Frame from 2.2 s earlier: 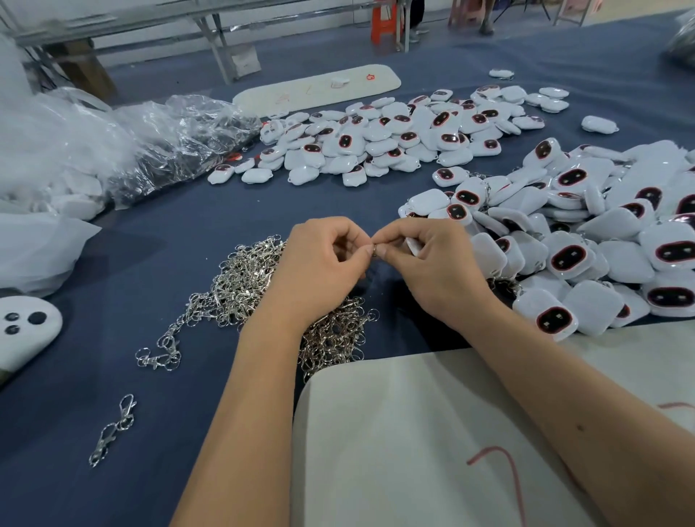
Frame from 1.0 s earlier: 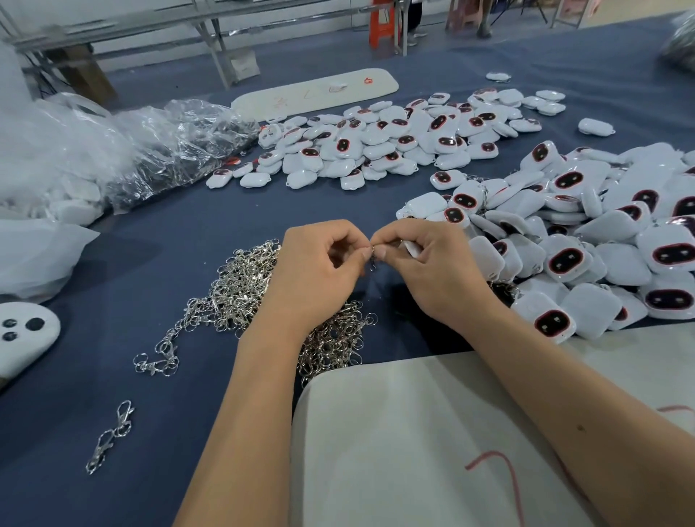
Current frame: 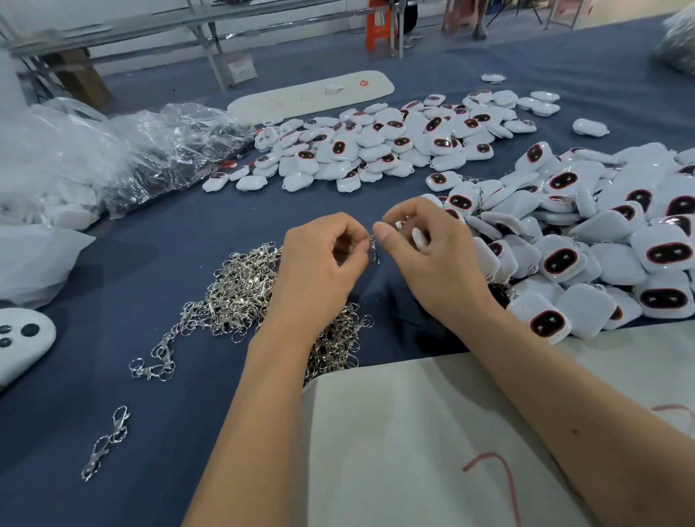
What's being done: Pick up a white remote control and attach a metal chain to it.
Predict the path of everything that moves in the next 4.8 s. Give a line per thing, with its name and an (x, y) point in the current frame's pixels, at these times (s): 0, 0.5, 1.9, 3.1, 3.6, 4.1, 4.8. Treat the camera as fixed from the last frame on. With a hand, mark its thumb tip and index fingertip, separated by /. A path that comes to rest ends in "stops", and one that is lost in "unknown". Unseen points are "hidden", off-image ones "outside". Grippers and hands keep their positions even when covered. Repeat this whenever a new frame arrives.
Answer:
white remote control: (419, 238) (403, 220) (406, 241) (412, 232) (389, 226) (375, 234) (388, 222)
metal keychain clasp: (374, 247) (378, 257) (392, 263) (389, 242) (372, 262) (367, 253) (360, 242)
left hand: (364, 244)/(368, 247) (365, 259)/(370, 260) (379, 264)/(383, 267) (385, 246)/(387, 239) (370, 254)/(370, 261) (350, 260)/(350, 271) (354, 231)/(351, 223)
right hand: (380, 224)/(385, 229) (400, 218)/(396, 197) (414, 207)/(419, 243) (437, 178)/(404, 224) (383, 230)/(384, 223) (360, 253)/(364, 232) (380, 233)/(380, 214)

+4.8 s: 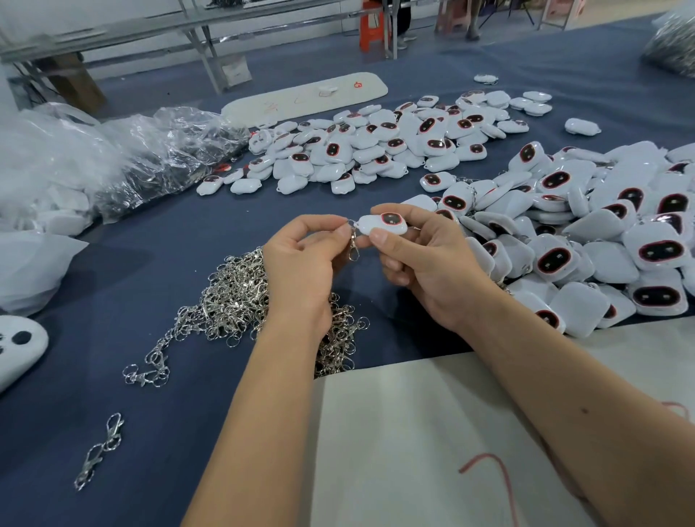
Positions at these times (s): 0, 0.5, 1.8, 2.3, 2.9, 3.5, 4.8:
white remote control: (382, 224) (381, 232) (380, 219) (385, 222) (439, 213) (499, 203) (499, 203)
metal keychain clasp: (354, 243) (357, 262) (353, 221) (359, 234) (409, 215) (465, 194) (465, 194)
white remote control: (342, 185) (342, 185) (342, 185) (342, 185) (342, 185) (342, 184) (391, 256)
left hand: (348, 233)/(345, 225) (345, 256)/(359, 256) (345, 229)/(350, 222) (348, 237)/(357, 235) (349, 244)/(356, 237) (314, 278)/(316, 270) (350, 241)/(354, 252)
right hand: (374, 234)/(374, 215) (370, 237)/(371, 236) (374, 234)/(372, 210) (378, 232)/(376, 211) (428, 211)/(498, 153) (329, 228)/(323, 191) (351, 259)/(353, 260)

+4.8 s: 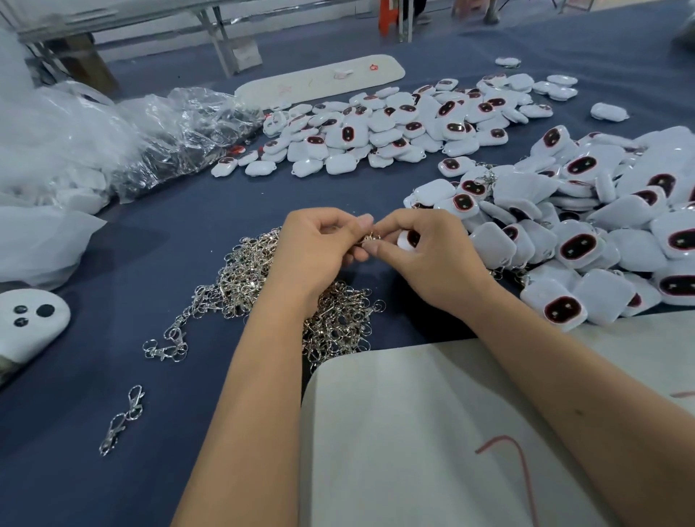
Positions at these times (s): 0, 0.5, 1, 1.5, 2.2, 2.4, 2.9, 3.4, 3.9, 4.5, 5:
white remote control: (409, 239) (425, 223) (421, 226) (418, 228) (420, 227) (424, 225) (414, 235) (420, 226) (423, 227) (421, 229) (418, 205)
metal keychain clasp: (369, 238) (380, 231) (379, 231) (378, 240) (379, 235) (382, 227) (379, 239) (381, 227) (385, 232) (386, 226) (391, 238)
right hand: (368, 242)/(370, 243) (388, 220)/(383, 223) (386, 225)/(376, 226) (383, 227)/(374, 227) (388, 222)/(379, 234) (390, 224)/(379, 227) (389, 229)/(378, 229) (386, 225)/(378, 235) (395, 223)/(385, 226) (402, 211)/(394, 218) (413, 215)/(403, 180)

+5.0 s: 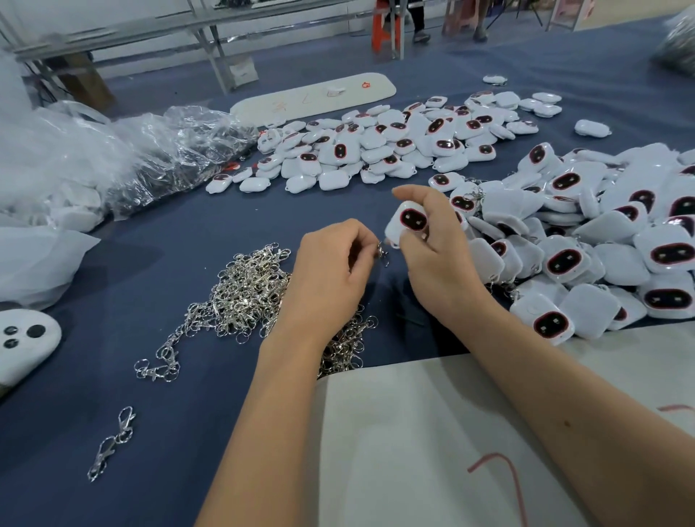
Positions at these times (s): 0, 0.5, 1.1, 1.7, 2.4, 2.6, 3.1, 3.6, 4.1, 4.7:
white remote control: (407, 223) (399, 227) (401, 228) (399, 231) (403, 224) (400, 224) (398, 225) (381, 229) (387, 219) (394, 221)
metal keychain clasp: (382, 254) (383, 258) (379, 257) (381, 259) (377, 236) (375, 240) (371, 246) (356, 251) (359, 226) (368, 235)
left hand: (367, 246)/(374, 253) (368, 255)/(375, 261) (368, 254)/(374, 259) (368, 255)/(376, 261) (373, 242)/(375, 237) (369, 242)/(372, 233) (363, 239)/(366, 238) (348, 243)/(349, 237) (357, 227)/(356, 220) (359, 239)/(365, 236)
right hand: (403, 232)/(393, 197) (396, 223)/(394, 207) (397, 226)/(398, 211) (398, 227)/(398, 212) (398, 220)/(406, 215) (396, 217)/(402, 215) (395, 216)/(405, 215) (370, 233)/(391, 221) (380, 229)/(380, 208) (377, 224)/(385, 218)

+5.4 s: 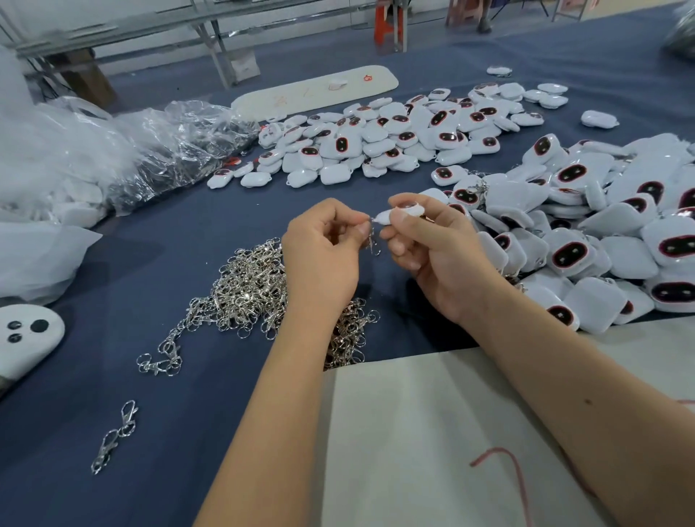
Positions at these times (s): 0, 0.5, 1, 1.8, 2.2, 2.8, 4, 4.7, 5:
white remote control: (399, 214) (436, 196) hidden hidden hidden hidden hidden hidden hidden
metal keychain clasp: (372, 239) (407, 226) hidden hidden hidden hidden hidden hidden hidden
white remote control: (335, 174) (335, 174) (335, 174) (332, 172) (346, 210) (390, 242) (398, 233) (407, 229) (400, 233)
metal keychain clasp: hidden hidden hidden hidden hidden (360, 238) (366, 244) (374, 229) (368, 235)
left hand: (361, 230)/(366, 228) (362, 232)/(365, 225) (347, 238)/(347, 236) (322, 262)/(326, 245) (307, 247)/(322, 237) (351, 246)/(360, 234) (361, 238)/(360, 241) (362, 228)/(370, 229) (357, 233)/(363, 236)
right hand: (389, 218)/(391, 206) (418, 201)/(447, 166) (460, 214)/(495, 159) (341, 205)/(310, 174) (352, 221)/(332, 207) (359, 245)/(359, 238) (370, 231)/(368, 237) (377, 223)/(372, 224) (372, 233)/(363, 230)

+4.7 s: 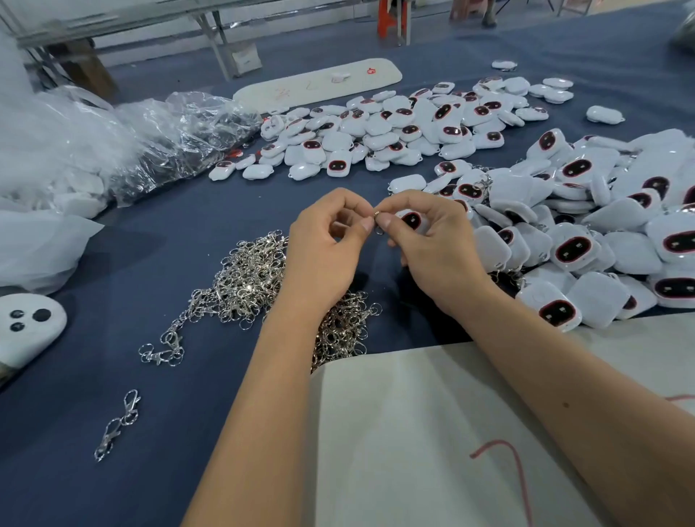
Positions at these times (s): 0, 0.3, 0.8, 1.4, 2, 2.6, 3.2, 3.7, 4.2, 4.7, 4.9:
white remote control: (410, 222) (403, 226) (397, 233) (398, 230) (402, 234) (419, 219) (416, 222) (410, 204) (419, 214) stops
metal keychain clasp: (377, 222) (371, 228) (368, 238) (363, 239) (367, 236) (379, 217) (374, 217) (390, 239) (398, 247) (397, 248) (392, 244)
left hand: (366, 221)/(374, 222) (360, 226)/(367, 229) (359, 235)/(363, 240) (355, 234)/(360, 241) (359, 234)/(365, 241) (368, 213)/(375, 218) (360, 211)/(367, 217) (374, 229)/(382, 235) (385, 237)/(391, 243) (380, 236)/(389, 243) (372, 230)/(382, 237)
right hand: (380, 217)/(375, 217) (376, 226)/(366, 223) (373, 236)/(363, 234) (370, 231)/(366, 228) (379, 230)/(371, 233) (391, 211)/(384, 214) (384, 214)/(379, 214) (403, 198)/(404, 182) (410, 200)/(409, 202) (411, 203)/(422, 208) (407, 202)/(427, 210)

